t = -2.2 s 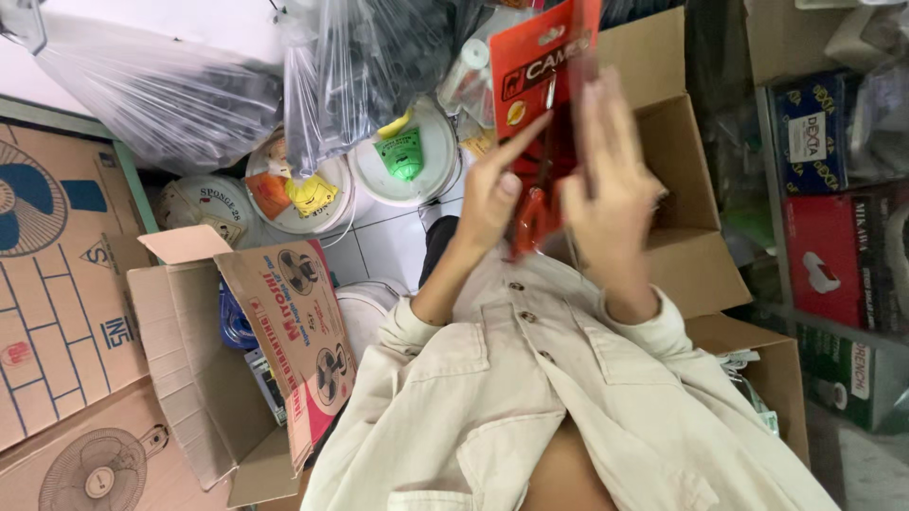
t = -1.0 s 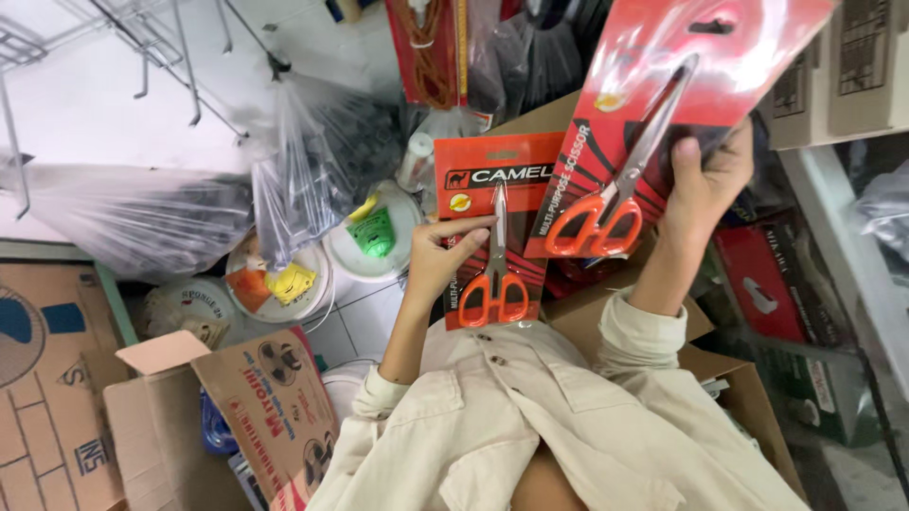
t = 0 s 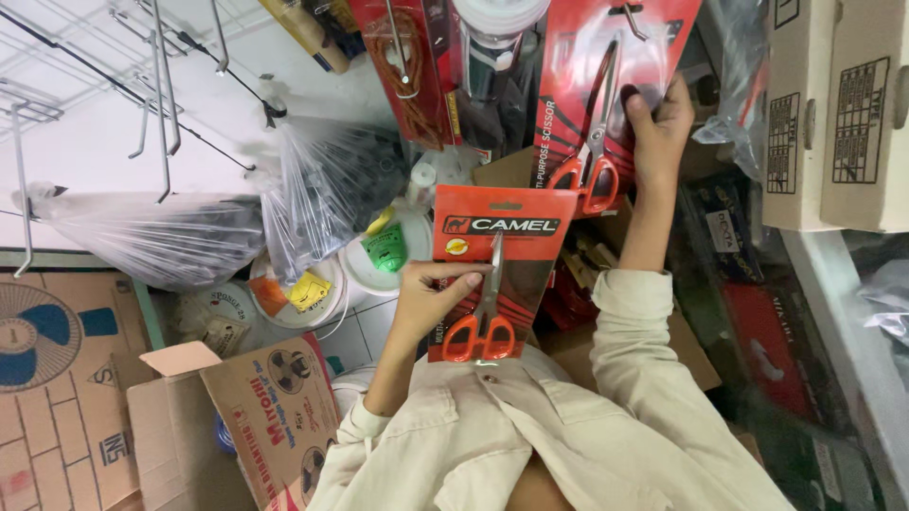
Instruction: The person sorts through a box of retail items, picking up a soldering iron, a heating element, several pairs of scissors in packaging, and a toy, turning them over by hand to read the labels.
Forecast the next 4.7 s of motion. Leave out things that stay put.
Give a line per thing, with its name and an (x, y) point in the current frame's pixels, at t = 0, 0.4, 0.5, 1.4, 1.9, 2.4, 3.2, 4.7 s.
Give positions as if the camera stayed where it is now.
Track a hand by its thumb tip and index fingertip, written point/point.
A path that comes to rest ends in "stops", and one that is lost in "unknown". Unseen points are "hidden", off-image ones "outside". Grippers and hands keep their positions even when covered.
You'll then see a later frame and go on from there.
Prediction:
Camel orange scissors pack: (604, 97) (561, 47) (556, 41) (575, 9) hidden hidden hidden hidden
Camel orange scissors pack: (493, 274) (516, 263) (518, 260) (512, 254) (519, 248) (514, 256) (606, 244) (524, 231)
left hand: (479, 278)/(484, 266) (497, 268)/(503, 258) (499, 266)/(505, 256) (494, 258)/(500, 241) (486, 257)/(478, 235) (485, 321)/(449, 226) (453, 268)/(446, 221) (437, 252)/(483, 247)
right hand: (632, 95)/(647, 68) (588, 26)/outside (581, 14)/outside (572, 28)/outside (555, 242)/(543, 224) (538, 260)/(520, 246) (585, 286)/(633, 269) (544, 232)/(549, 203)

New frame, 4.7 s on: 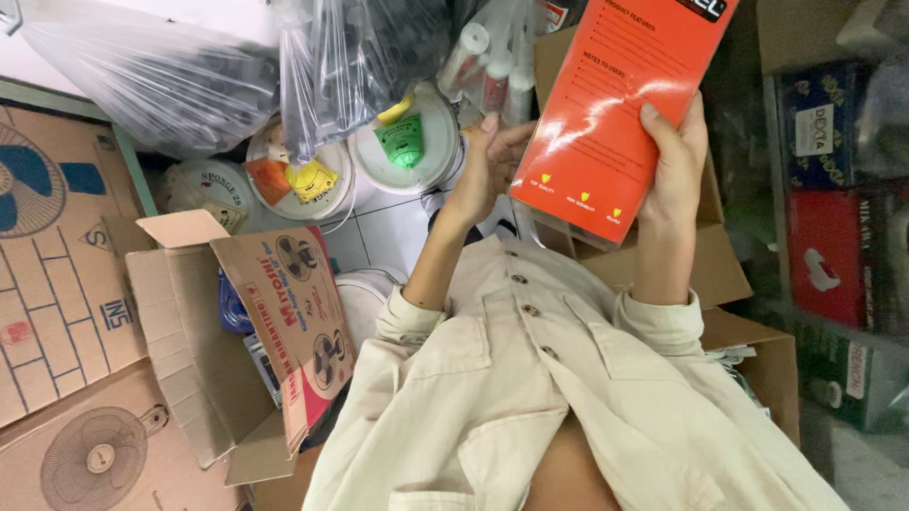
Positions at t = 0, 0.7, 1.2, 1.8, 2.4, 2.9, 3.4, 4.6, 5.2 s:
Camel orange scissors pack: (618, 106) (608, 96) (611, 93) (594, 76) (582, 90) (586, 97) (565, 108) (618, 117) (560, 105)
left hand: (501, 123)/(550, 127) (563, 151)/(574, 110) (566, 139)/(571, 91) (549, 110)/(557, 83) (553, 153)/(553, 103) (551, 168)/(551, 113) (540, 165)/(547, 146) (523, 153)/(548, 153) (541, 152)/(552, 149)
right hand: (649, 108)/(661, 70) (643, 129)/(640, 79) (642, 112)/(654, 74) (607, 139)/(631, 87) (596, 160)/(613, 96) (595, 177)/(625, 97) (556, 230)/(594, 142) (640, 92)/(682, 53) (525, 205)/(599, 124)

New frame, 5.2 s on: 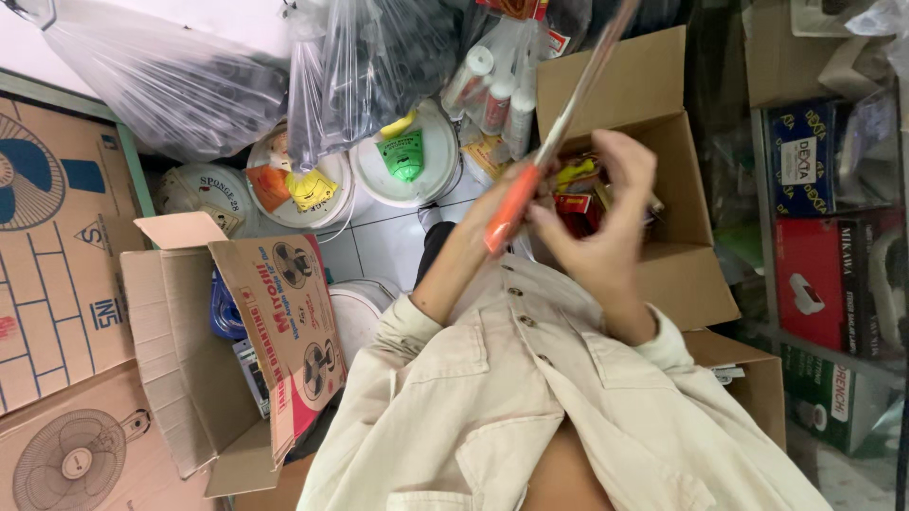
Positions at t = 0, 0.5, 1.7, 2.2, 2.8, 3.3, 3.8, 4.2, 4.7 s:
Camel orange scissors pack: (561, 128) (575, 127) (570, 171) (568, 152) (579, 127) (567, 151) (744, 85) (792, 31) outside
left hand: (542, 171)/(553, 169) (506, 157)/(513, 158) (509, 152)/(534, 151) (575, 220)/(560, 214) (532, 169)/(535, 166) (573, 172)/(586, 159) (626, 148)/(617, 147) (692, 98)/(668, 108) (698, 23)/(687, 25)
right hand: (529, 217)/(600, 144) (595, 189)/(630, 127) (603, 146)/(574, 136) (579, 152)/(563, 156) (633, 148)/(616, 143) (562, 197)/(577, 205) (771, 138)/(739, 128) (830, 73)/(788, 82) (818, 4)/(788, 5)

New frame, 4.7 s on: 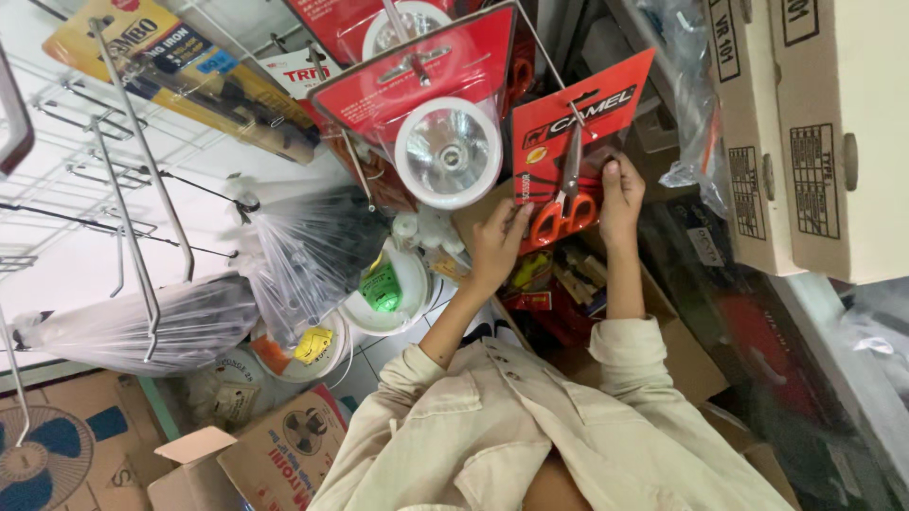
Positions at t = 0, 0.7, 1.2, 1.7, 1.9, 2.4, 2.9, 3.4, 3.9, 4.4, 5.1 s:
Camel orange scissors pack: (574, 153) (519, 54) (505, 122) hidden hidden hidden hidden hidden hidden hidden hidden
red Panda packet with yellow item: (531, 280) (531, 280) (531, 280) (531, 280) (535, 275) (545, 276) (544, 294) (521, 298) (473, 316) (395, 366) (330, 323)
Rambo soldering iron pack: hidden hidden hidden (584, 275) (584, 275) (584, 275) (584, 275) (573, 279) (611, 271) (503, 298) (445, 320)
left hand: (528, 209)/(524, 208) (474, 150)/(466, 135) (485, 183)/(472, 163) (535, 310)/(539, 294) (533, 321)/(536, 303) (499, 290)/(490, 285) (502, 303)/(502, 286) (482, 304)/(494, 290) (450, 307)/(483, 284) (401, 309)/(437, 300) (330, 311)/(387, 278)
right hand: (612, 164)/(597, 164) (547, 47)/(541, 58) (571, 125)/(577, 103) (531, 297)/(544, 276) (525, 299)/(529, 299) (578, 292)/(567, 285) (579, 294)/(597, 291) (573, 280)/(571, 284) (722, 303)/(719, 279) (657, 302)/(624, 257) (629, 297)/(575, 288)

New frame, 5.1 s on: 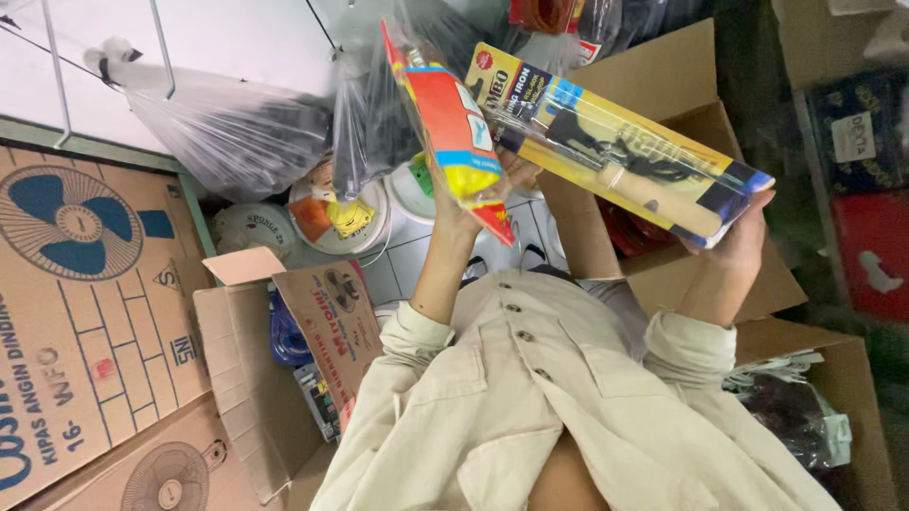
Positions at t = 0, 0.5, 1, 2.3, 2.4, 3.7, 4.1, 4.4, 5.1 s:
red Panda packet with yellow item: (452, 131) (466, 139) (499, 147) (453, 195) (449, 185) (435, 194) (417, 194) (432, 194) (438, 182)
Rambo soldering iron pack: (614, 145) (557, 252) (483, 271) (411, 368) (413, 348) (489, 363) (464, 313) (475, 308) (481, 292)
left hand: (425, 138)/(494, 115) (442, 147)/(482, 140) (472, 151)/(517, 147) (426, 193)/(478, 187) (427, 191)/(476, 185) (426, 198)/(466, 193) (407, 199)/(451, 184) (416, 195)/(460, 191) (418, 190)/(464, 184)
right hand: (778, 197)/(703, 178) (638, 272)/(623, 222) (506, 336)/(515, 323) (571, 226)/(580, 244) (578, 221)/(586, 241) (600, 222)/(594, 240) (622, 223)/(616, 213) (633, 223)/(629, 224) (596, 212)/(556, 191)

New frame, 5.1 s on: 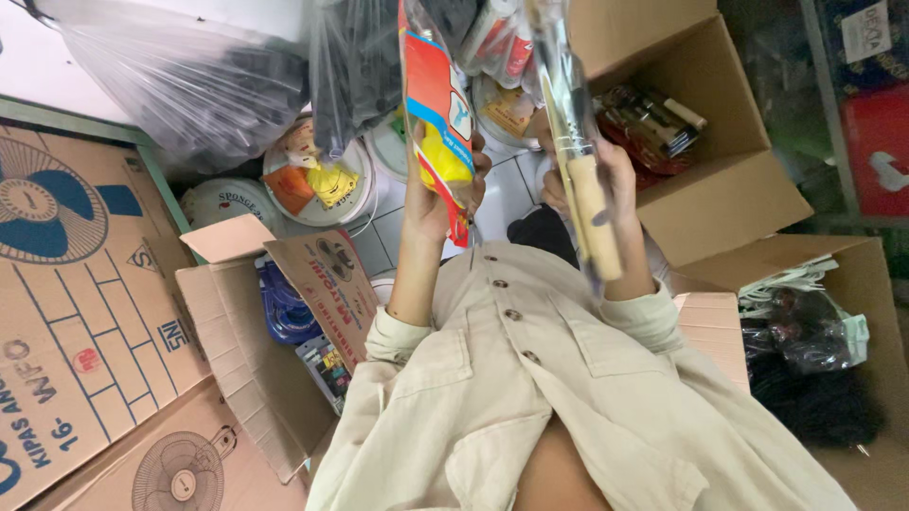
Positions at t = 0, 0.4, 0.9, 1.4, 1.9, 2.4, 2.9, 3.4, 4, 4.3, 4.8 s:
red Panda packet with yellow item: (436, 121) (495, 133) (483, 128) (453, 129) (450, 121) (432, 122) (447, 91) (454, 67) (460, 66) (469, 65) (458, 66)
Rambo soldering iron pack: (572, 142) (569, 131) (536, 124) (581, 112) (595, 107) (576, 64) outside outside outside outside outside
left hand: (413, 134)/(463, 123) (463, 137)/(499, 126) (452, 136)/(478, 127) (418, 129)/(485, 107) (423, 130)/(469, 107) (408, 139)/(453, 118) (415, 94)/(457, 72) (420, 74)/(455, 56) (425, 74)/(459, 53) (433, 69)/(463, 45) (428, 75)/(455, 54)
right hand: (610, 137)/(563, 121) (572, 145)/(540, 110) (564, 139)/(548, 122) (584, 101)/(576, 74) (577, 135)/(557, 75) (593, 119)/(573, 52) (564, 34)/outside (523, 4)/outside outside outside outside

